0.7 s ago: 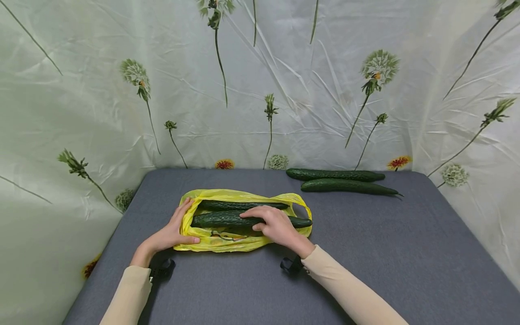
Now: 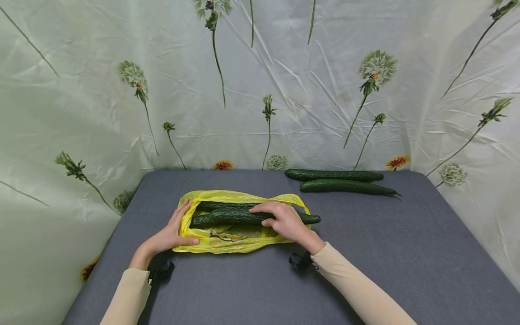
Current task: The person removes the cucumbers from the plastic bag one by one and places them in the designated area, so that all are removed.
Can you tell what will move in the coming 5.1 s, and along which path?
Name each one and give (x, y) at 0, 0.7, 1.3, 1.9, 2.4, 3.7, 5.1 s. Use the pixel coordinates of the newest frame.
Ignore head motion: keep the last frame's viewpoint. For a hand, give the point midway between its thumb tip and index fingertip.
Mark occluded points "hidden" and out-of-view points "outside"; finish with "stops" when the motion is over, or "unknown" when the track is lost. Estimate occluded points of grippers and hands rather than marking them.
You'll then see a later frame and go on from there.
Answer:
dark green cucumber: (266, 217) (275, 215) (285, 211) (297, 207) (307, 204) (331, 204) (352, 203)
right hand: (252, 218) (261, 216) (272, 212) (285, 209) (294, 207) (317, 205) (336, 203)

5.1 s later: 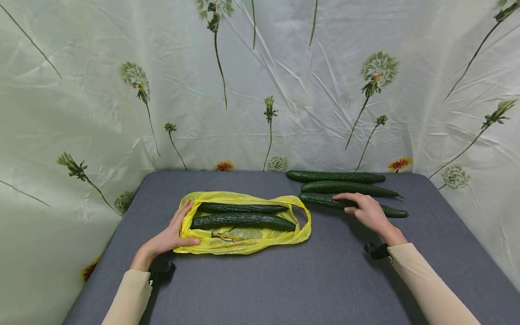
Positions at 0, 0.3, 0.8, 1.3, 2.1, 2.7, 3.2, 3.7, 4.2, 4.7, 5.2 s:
right hand: (337, 205) (340, 204) (343, 202) (346, 200) (347, 197) (348, 196) (342, 197) (332, 197) (316, 200) (300, 202) (282, 206)

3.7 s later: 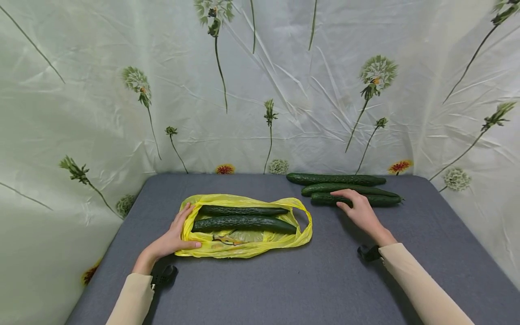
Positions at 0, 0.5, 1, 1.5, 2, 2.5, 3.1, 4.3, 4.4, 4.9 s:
right hand: (332, 200) (316, 203) (300, 204) (283, 208) (264, 215) (249, 220) (242, 223) stops

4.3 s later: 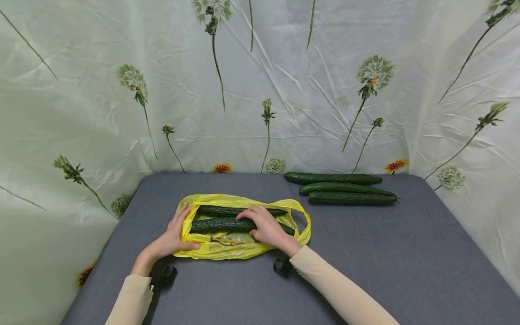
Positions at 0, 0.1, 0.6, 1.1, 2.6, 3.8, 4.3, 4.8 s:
long curved dark green cucumber: (243, 225) (243, 225) (243, 224) (243, 220) (249, 217) (259, 216) (266, 216) (272, 215)
right hand: (241, 225) (241, 225) (240, 224) (239, 221) (244, 218) (260, 217) (268, 217) (274, 217)

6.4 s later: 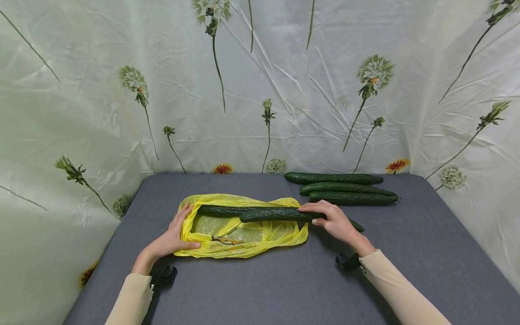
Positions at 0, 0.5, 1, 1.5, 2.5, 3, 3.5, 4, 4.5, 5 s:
long curved dark green cucumber: (302, 214) (314, 215) (324, 216) (332, 214) (347, 213) (355, 214) (363, 214) (371, 214) stops
right hand: (304, 216) (315, 218) (325, 219) (332, 218) (347, 216) (353, 217) (361, 217) (367, 217) (368, 215) (368, 212)

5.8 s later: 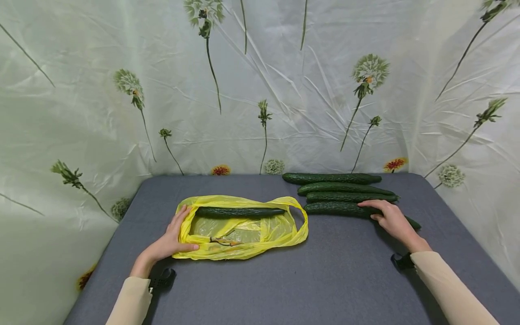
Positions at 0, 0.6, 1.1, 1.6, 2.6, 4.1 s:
left hand: (192, 228) (192, 228) (191, 224) (192, 219) (195, 217) unknown
right hand: (366, 211) (362, 213) (359, 212) (354, 212) (334, 210) (272, 217)

